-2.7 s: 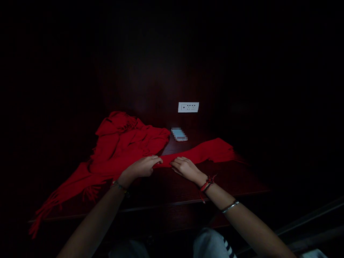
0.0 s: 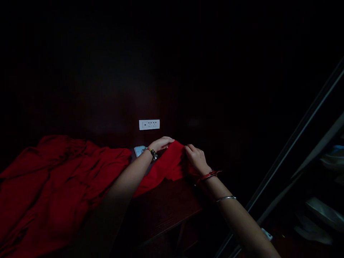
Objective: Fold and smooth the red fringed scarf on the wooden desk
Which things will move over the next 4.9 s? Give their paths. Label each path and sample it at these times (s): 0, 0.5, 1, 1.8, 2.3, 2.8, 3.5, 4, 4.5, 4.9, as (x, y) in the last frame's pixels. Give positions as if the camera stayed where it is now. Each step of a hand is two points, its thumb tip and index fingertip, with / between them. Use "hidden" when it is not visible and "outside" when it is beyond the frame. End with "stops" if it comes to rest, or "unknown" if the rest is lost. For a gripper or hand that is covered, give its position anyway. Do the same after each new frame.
red fringed scarf: (172, 159) (172, 166) (170, 168) (163, 168) (158, 172) (147, 181) (155, 173) stops
left hand: (175, 142)/(174, 144) (171, 155)/(171, 155) (165, 165)/(164, 160) (161, 165)/(159, 156) (144, 177)/(145, 173) (123, 192)/(130, 183) (117, 190)/(124, 183) (108, 188)/(116, 186) (101, 198)/(112, 197) (121, 196)/(127, 189)
right hand: (187, 152)/(184, 150) (189, 162)/(188, 162) (188, 162)/(188, 162) (169, 160)/(168, 153) (171, 164)/(171, 158) (156, 169)/(152, 162) (142, 184)/(139, 184) (140, 187)/(136, 186) (140, 193)/(136, 193) (138, 196)/(135, 192)

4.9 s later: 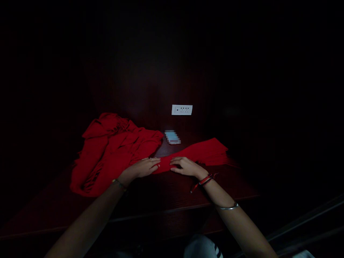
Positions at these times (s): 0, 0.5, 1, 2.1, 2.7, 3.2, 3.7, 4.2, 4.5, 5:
red fringed scarf: (185, 154) (187, 154) (188, 153) (176, 157) (185, 152) (186, 153) stops
left hand: (158, 166)/(161, 162) (162, 170)/(162, 161) (159, 169)/(158, 160) (158, 155)/(158, 143) (149, 157)/(155, 157) (143, 170)/(155, 160) (163, 171)/(161, 161) stops
right hand: (172, 169)/(169, 166) (171, 167)/(171, 157) (168, 164)/(169, 156) (172, 143)/(170, 143) (174, 163)/(171, 163) (173, 169)/(171, 169) (173, 163)/(176, 155) (172, 163)/(176, 155) (169, 163)/(168, 157) (169, 164)/(169, 156)

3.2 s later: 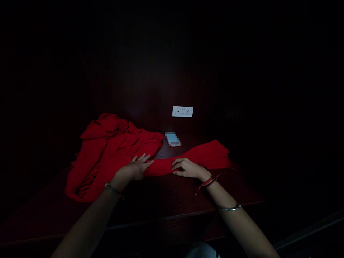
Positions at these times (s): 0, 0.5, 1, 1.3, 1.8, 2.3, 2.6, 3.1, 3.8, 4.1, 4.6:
red fringed scarf: (187, 156) (190, 155) (191, 155) (190, 156) (189, 156) (191, 156) (190, 156) (188, 158) (186, 158) (185, 158) (182, 161)
left hand: (142, 173)/(155, 162) (163, 174)/(161, 164) (165, 173)/(164, 163) (165, 172)/(164, 163) (164, 173)/(162, 163) (162, 171)/(160, 162) (162, 171)/(159, 162) (163, 174)/(159, 162) (161, 171)/(158, 161) (154, 166)/(157, 161) (151, 162)/(152, 163)
right hand: (174, 172)/(171, 172) (174, 166)/(176, 158) (173, 166)/(176, 158) (170, 166)/(168, 160) (169, 167)/(170, 159) (172, 166)/(175, 158) (171, 167)/(172, 159) (170, 170)/(170, 160) (167, 173)/(167, 162) (171, 173)/(168, 173) (161, 177)/(160, 177)

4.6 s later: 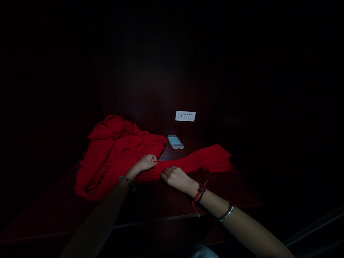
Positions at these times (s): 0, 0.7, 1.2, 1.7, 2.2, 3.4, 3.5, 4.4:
red fringed scarf: (186, 163) (186, 163) (182, 153) (218, 144) (210, 154) (209, 157) (207, 158) (185, 161)
left hand: (156, 163)/(156, 164) (156, 163)/(158, 163) (171, 143)/(173, 143) (215, 121)/(220, 124) (203, 149)/(202, 147) (208, 158)/(208, 157) (205, 159)/(206, 158) (176, 154)/(177, 150)
right hand: (166, 178)/(165, 178) (162, 174)/(161, 174) (187, 151)/(183, 149) (238, 133)/(232, 131) (222, 148)/(218, 145) (216, 154)/(217, 153) unknown

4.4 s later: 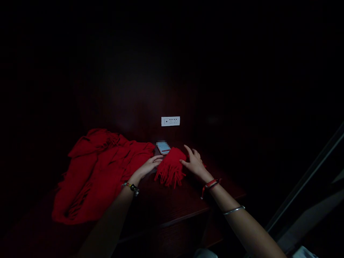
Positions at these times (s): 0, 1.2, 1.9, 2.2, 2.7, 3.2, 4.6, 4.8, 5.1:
red fringed scarf: (173, 166) (177, 164) (176, 163) (171, 164) (173, 167) (170, 169) (142, 177) (143, 176) (151, 179)
left hand: (163, 160)/(165, 157) (167, 166)/(168, 162) (162, 156)/(163, 154) (158, 155)/(158, 155) (167, 171)/(165, 159) (178, 162)/(179, 158) unknown

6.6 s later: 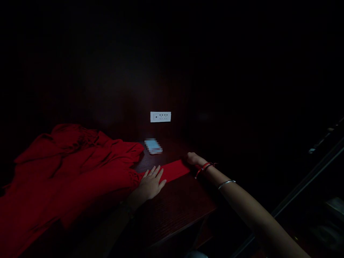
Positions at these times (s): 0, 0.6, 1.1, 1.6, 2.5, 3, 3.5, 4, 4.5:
red fringed scarf: (134, 179) (136, 180) (137, 180) (136, 179) (136, 180) (135, 178) (121, 187) (106, 187) (106, 185)

